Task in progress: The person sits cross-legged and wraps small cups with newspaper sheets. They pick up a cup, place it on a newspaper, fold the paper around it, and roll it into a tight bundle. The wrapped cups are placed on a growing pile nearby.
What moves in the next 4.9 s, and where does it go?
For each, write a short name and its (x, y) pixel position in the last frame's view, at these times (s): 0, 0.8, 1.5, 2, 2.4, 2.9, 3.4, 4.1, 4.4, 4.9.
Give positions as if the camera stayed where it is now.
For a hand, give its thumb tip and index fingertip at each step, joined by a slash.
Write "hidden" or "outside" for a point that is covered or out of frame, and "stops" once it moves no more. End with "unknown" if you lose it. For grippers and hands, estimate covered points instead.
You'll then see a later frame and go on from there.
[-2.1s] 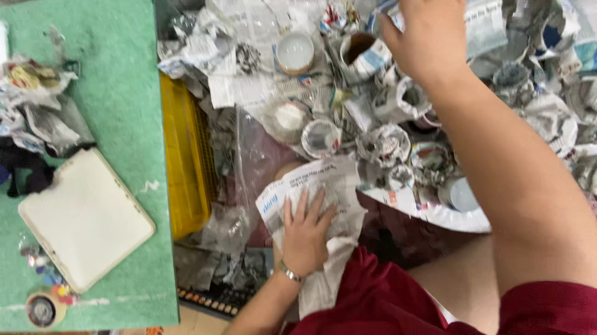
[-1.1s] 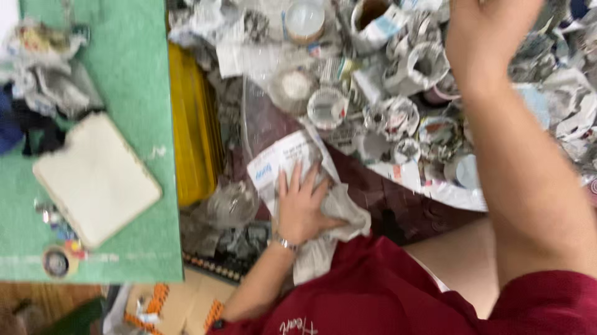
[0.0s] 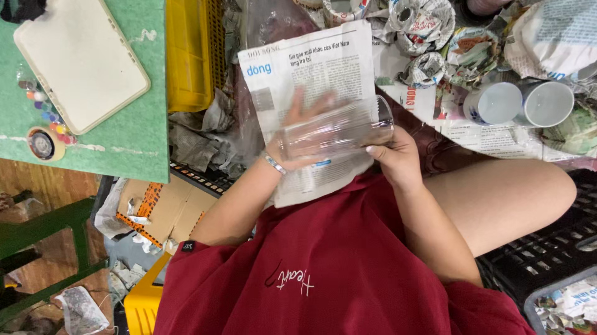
tall clear ribbed glass: (336, 132) (321, 160) (329, 137) (322, 140) (323, 143) (324, 145) (323, 145) (326, 139) (330, 138) (333, 132)
newspaper sheet with blue 'dòng' heading: (312, 107) (315, 103) (323, 95) (331, 97) (332, 104) (327, 107) (329, 102) (321, 103) (317, 101) (323, 94)
left hand: (339, 149)/(352, 117) (306, 200)/(311, 176) (301, 157)/(315, 129) (273, 169)/(275, 123) (266, 170)/(264, 143) (247, 135)/(239, 124) (267, 120)/(267, 108) (258, 128)/(248, 108) (251, 124)/(245, 109) (331, 167)/(335, 125)
right hand: (369, 149)/(371, 138) (348, 178)/(350, 172) (359, 161)/(363, 145) (356, 161)/(357, 156) (360, 169)/(359, 161) (361, 166)/(360, 157) (361, 166)/(358, 156) (366, 156)/(366, 161) (371, 151)/(367, 154) (374, 131)/(367, 140)

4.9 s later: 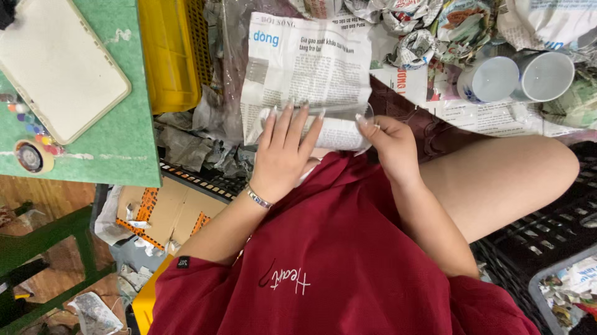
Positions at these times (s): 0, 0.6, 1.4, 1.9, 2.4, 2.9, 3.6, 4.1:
tall clear ribbed glass: (319, 123) hidden hidden hidden hidden hidden (412, 121) (412, 144)
newspaper sheet with blue 'dòng' heading: (306, 84) (307, 83) (307, 84) (301, 113) (309, 105) (320, 112) (410, 118) (406, 148)
left hand: (319, 160)/(319, 117) (294, 142)/(303, 109) (316, 132)/(324, 95) (318, 158)/(314, 113) (315, 141)/(318, 95) (310, 124)/(317, 93) (379, 168)/(383, 116) (365, 174)/(391, 160)
right hand: (361, 120)/(356, 129) (352, 138)/(351, 132) (365, 127)/(391, 100) (342, 160)/(333, 115) (343, 154)/(345, 96) (346, 148)/(358, 101) (465, 163)/(458, 110) (478, 152)/(460, 97)

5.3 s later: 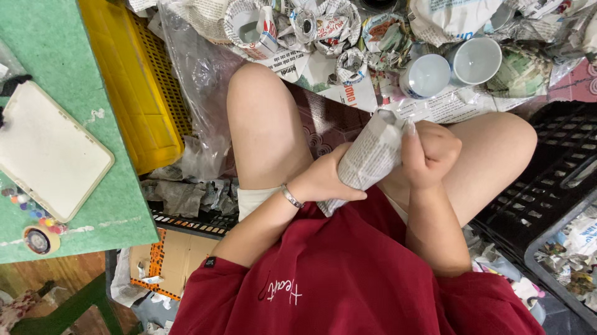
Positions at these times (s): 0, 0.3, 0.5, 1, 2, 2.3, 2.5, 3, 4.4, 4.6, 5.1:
newspaper sheet with blue 'dòng' heading: (368, 158) (366, 156) (359, 160) (216, 193) (286, 153) (268, 144) (262, 137) (257, 139) (247, 150) (236, 153) (252, 133)
left hand: (362, 196)/(361, 145) (362, 193)/(358, 150) (348, 198)/(345, 155) (241, 168)/(228, 143) (309, 183)/(250, 135) (304, 165)/(302, 147) (303, 168)/(303, 136) (296, 168)/(300, 131) (226, 162)/(220, 158) (197, 162)/(193, 157) (203, 133)/(202, 128)
right hand: (409, 125)/(412, 152) (390, 116)/(409, 114) (368, 167)/(406, 103) (257, 164)/(249, 130) (275, 165)/(277, 120) (288, 146)/(276, 127) (285, 143)/(274, 126) (282, 146)/(271, 129) (267, 173)/(260, 117) (267, 173)/(257, 118) (281, 150)/(290, 89)

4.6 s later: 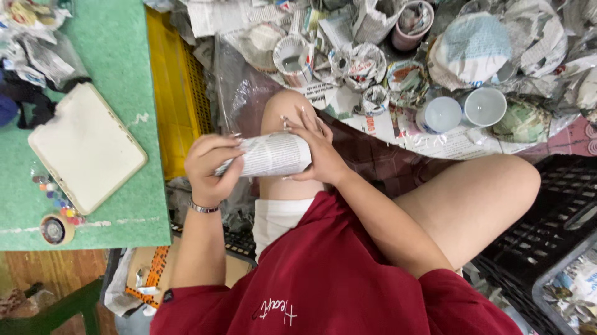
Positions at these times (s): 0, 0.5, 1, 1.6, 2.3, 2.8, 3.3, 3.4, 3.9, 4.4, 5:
newspaper sheet with blue 'dòng' heading: (269, 155) (287, 139) (441, 96) outside outside hidden hidden hidden hidden hidden hidden
left hand: (238, 156)/(236, 150) (242, 134)/(243, 130) (366, 135)/(366, 87) (388, 147)/(390, 136) (396, 141)/(399, 132) (395, 133)/(399, 126) (396, 126)/(399, 118) (393, 123)/(396, 114) (362, 92)/(362, 89) (313, 29)/(305, 25) (323, 28)/(314, 20)
right hand: (289, 180)/(289, 129) (313, 154)/(327, 105) (498, 101)/(516, 59) outside outside unknown

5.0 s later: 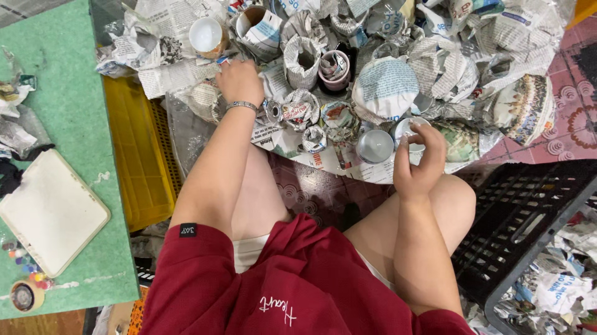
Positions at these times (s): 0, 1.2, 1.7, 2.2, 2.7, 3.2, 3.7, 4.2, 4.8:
newspaper sheet with red heading and colour photo: (273, 82) (309, 170) (299, 186) (313, 205) (312, 195) (269, 206) (263, 187) (259, 191) (246, 169)
left hand: (262, 78)/(253, 72) (304, 184)/(299, 191) (278, 200)/(271, 204) (292, 220)/(287, 220) (274, 208)/(269, 202) (195, 196)/(202, 183) (271, 220)/(262, 203) (269, 216)/(274, 193) (273, 213)/(255, 170)
right hand: (405, 138)/(417, 126) (325, 186)/(323, 163) (335, 171)/(328, 170) (331, 184)/(319, 171) (337, 175)/(333, 180) (322, 177)/(318, 181) (328, 171)/(327, 177) (318, 196)/(309, 172) (330, 198)/(334, 177)

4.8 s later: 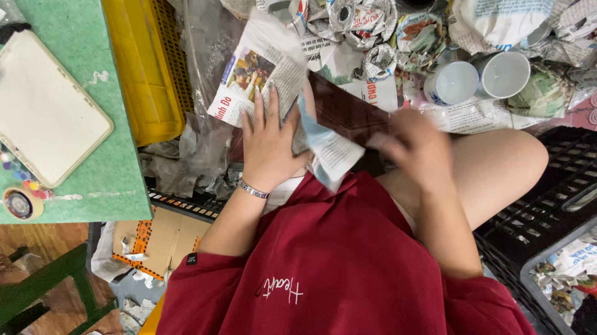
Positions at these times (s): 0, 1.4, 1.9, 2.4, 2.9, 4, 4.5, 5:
newspaper sheet with red heading and colour photo: (280, 98) (277, 106) (290, 113) (285, 128) (292, 120) (285, 124) (281, 117) (271, 112)
small white cup with blue pattern: (452, 83) (303, 114) (303, 120) (303, 131) (306, 125) hidden (303, 122) (301, 124)
left hand: (310, 155)/(298, 100) (306, 185)/(305, 159) (297, 205)/(313, 190) (311, 161)/(307, 129) (314, 155)/(302, 122) (295, 137)/(296, 106) (291, 129)/(293, 102) (252, 160)/(228, 127)
right hand: (381, 147)/(390, 123) (317, 142)/(320, 132) (320, 147)/(315, 137) (323, 167)/(318, 145) (351, 168)/(338, 153) (321, 136)/(331, 125) (310, 169)/(312, 140) (306, 152)/(307, 139)

